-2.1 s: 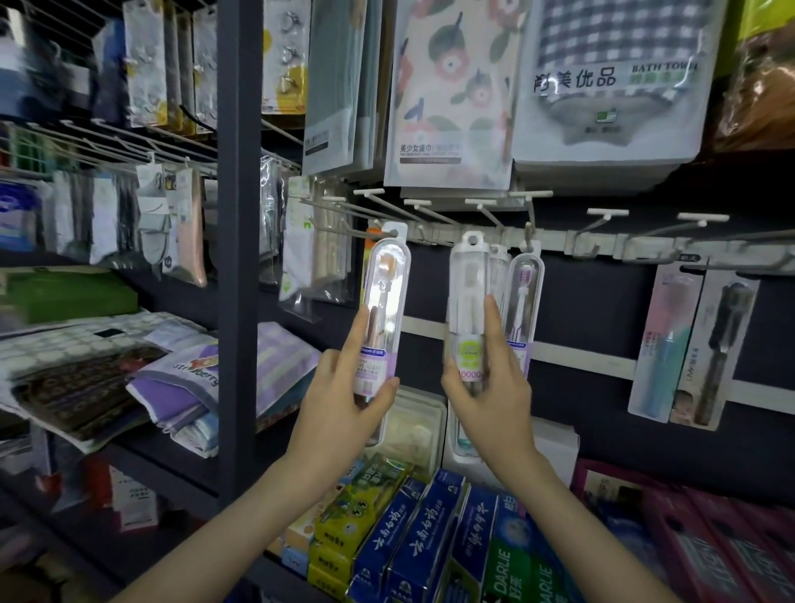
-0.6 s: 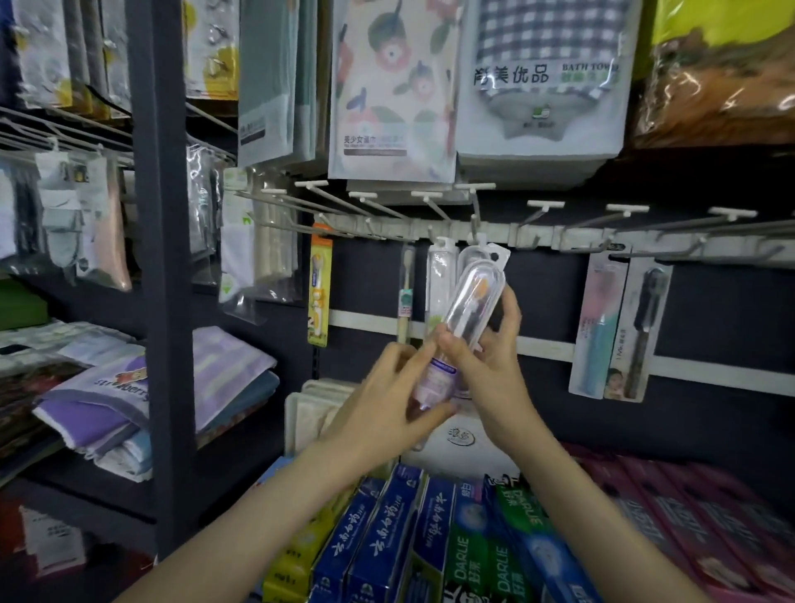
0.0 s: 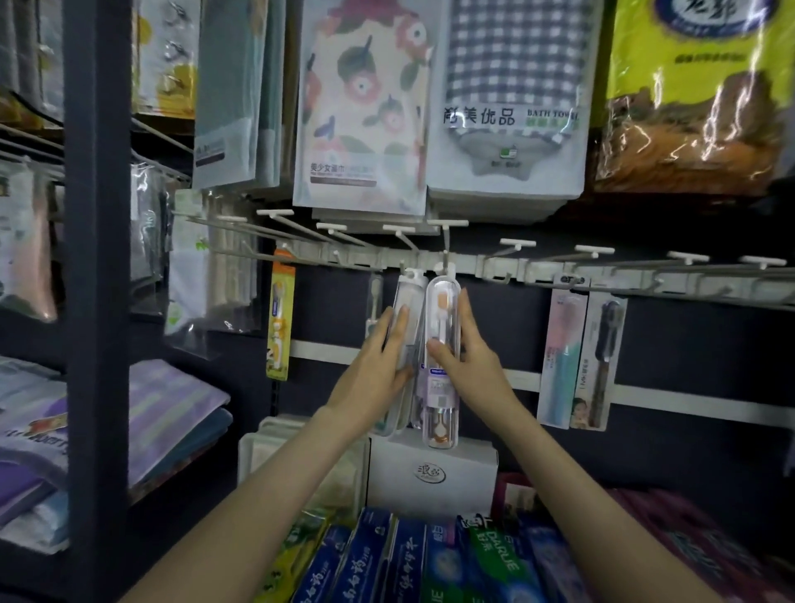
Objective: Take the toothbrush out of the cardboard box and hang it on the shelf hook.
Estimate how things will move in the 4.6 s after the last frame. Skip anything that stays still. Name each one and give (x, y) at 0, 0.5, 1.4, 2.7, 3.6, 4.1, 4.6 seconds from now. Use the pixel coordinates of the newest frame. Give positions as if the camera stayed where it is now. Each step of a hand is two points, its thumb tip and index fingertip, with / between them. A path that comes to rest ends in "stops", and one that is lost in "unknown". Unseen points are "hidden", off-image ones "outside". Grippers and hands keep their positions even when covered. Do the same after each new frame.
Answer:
brown toothbrush in blue-label case: hidden hidden outside outside (535, 435) (273, 357) (268, 349)
green toothbrush in green-label case: hidden hidden hidden hidden (633, 479) (419, 398) (408, 384)
left hand: (415, 362)/(403, 301) (471, 459)/(467, 394) outside outside (559, 519)/(507, 398) (306, 416)/(250, 325) (299, 402)/(246, 320)
right hand: (429, 337)/(464, 282) (511, 464)/(536, 399) unknown

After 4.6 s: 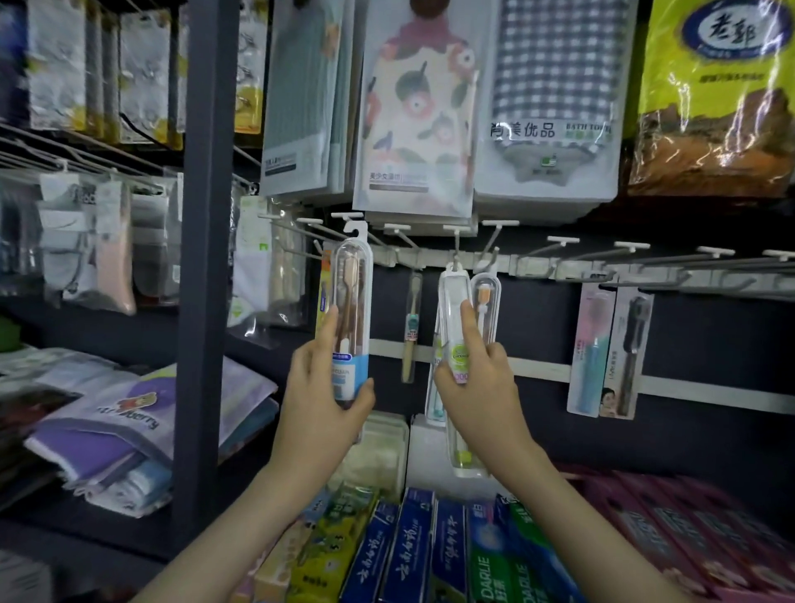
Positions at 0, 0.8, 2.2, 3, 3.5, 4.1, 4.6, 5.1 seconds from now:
brown toothbrush in blue-label case: (350, 329) (470, 363) (472, 352) stops
green toothbrush in green-label case: (458, 367) (444, 346) stops
left hand: (369, 379)/(334, 304) (483, 426)/(461, 339) (710, 592)/(680, 508) unknown
right hand: (441, 357)/(469, 293) (459, 347)/(486, 294) (704, 591)/(702, 513) unknown

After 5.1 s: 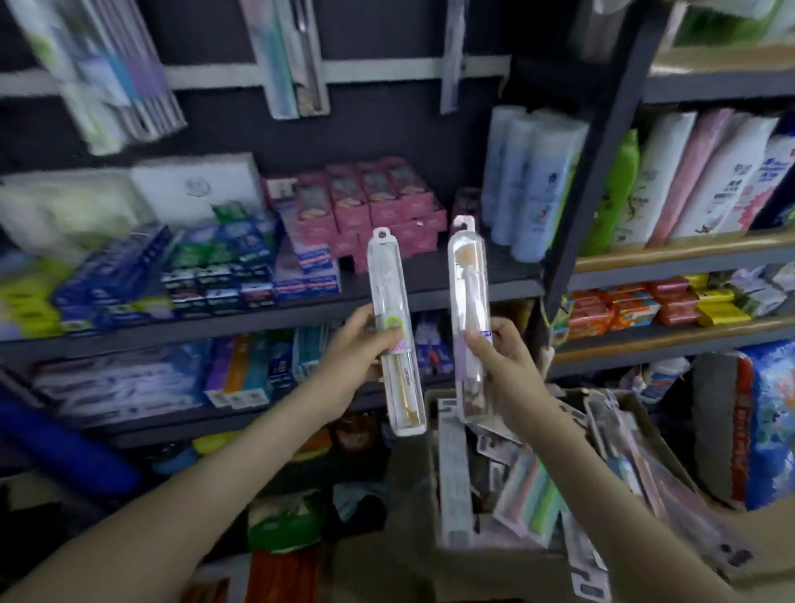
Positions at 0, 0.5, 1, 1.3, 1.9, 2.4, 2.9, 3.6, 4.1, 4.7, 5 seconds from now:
gold toothbrush in green-label case: (395, 333) (91, 159) outside outside outside (1, 71) outside (58, 45) (44, 63) stops
purple-label toothbrush in clear case: (471, 321) (166, 149) (78, 55) (85, 56) (97, 46) (74, 40) (86, 45) (100, 41) (87, 61) stops
left hand: (400, 334)/(400, 311) (57, 142)/(64, 111) outside outside outside outside outside (63, 89)/(3, 25) (320, 344)/(327, 296) (546, 482)/(540, 439) (535, 473)/(532, 438)
right hand: (459, 330)/(472, 334) (123, 144)/(146, 89) (26, 36)/outside (19, 25)/outside (45, 31)/outside (18, 16)/outside (39, 50)/outside (101, 133)/(84, 42) (353, 338)/(372, 291) (618, 494)/(644, 462) (593, 475)/(611, 451)

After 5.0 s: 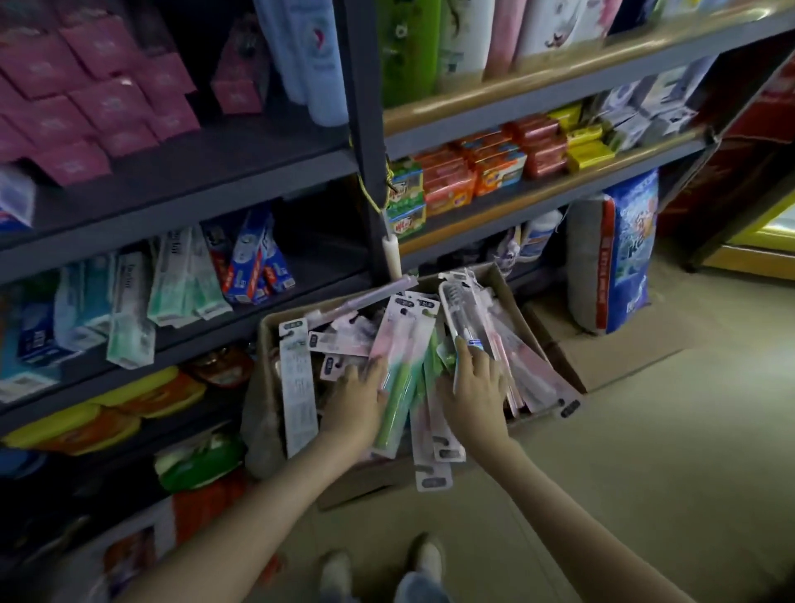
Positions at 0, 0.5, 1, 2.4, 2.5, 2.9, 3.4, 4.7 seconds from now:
pink and teal toothbrush pack: (389, 354) (336, 371) (271, 358) outside outside outside outside outside
pink and green toothbrush pack: (406, 377) (399, 373) (379, 361) outside outside outside outside outside
left hand: (383, 385)/(381, 347) (337, 383)/(321, 337) (271, 377)/(258, 320) unknown
right hand: (440, 373)/(460, 341) (385, 374)/(412, 328) (369, 368)/(399, 311) unknown

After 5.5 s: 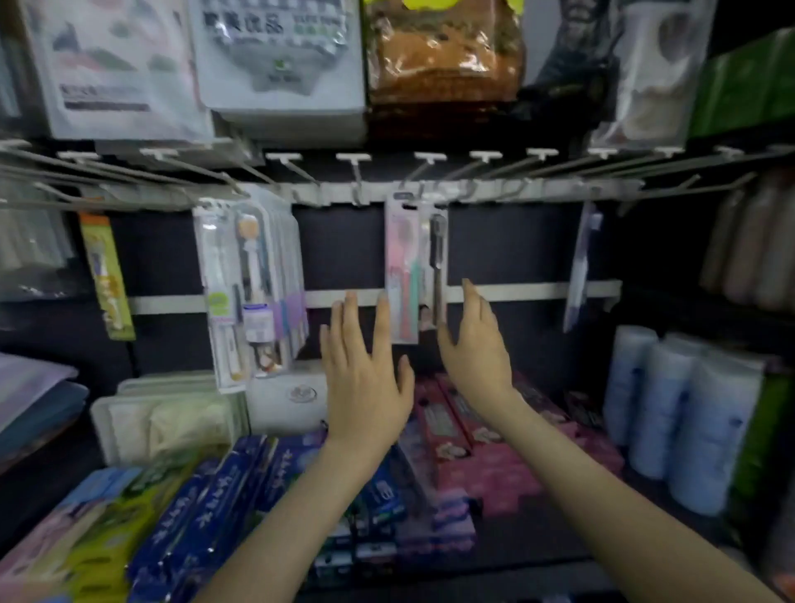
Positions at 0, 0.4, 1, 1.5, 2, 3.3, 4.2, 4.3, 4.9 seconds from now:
gray toothbrush in blue-label case: hidden hidden outside outside outside outside (251, 310) (256, 301) (274, 297)
left hand: (400, 360)/(377, 299) outside outside outside outside outside (163, 327)/(158, 273) (186, 315)/(185, 261) (245, 314)/(227, 248)
right hand: (442, 320)/(467, 278) outside outside outside outside outside (203, 280)/(233, 208) (213, 270)/(240, 202) (235, 276)/(258, 209)

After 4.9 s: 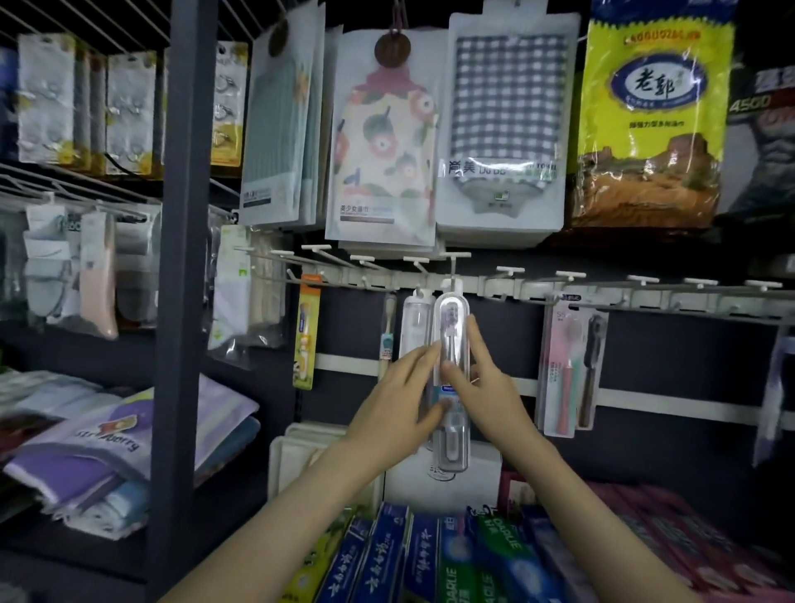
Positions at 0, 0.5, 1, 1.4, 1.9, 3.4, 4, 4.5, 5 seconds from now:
left hand: (450, 394)/(442, 334) (472, 510)/(457, 435) outside unknown
right hand: (446, 359)/(472, 306) (487, 499)/(516, 438) outside unknown

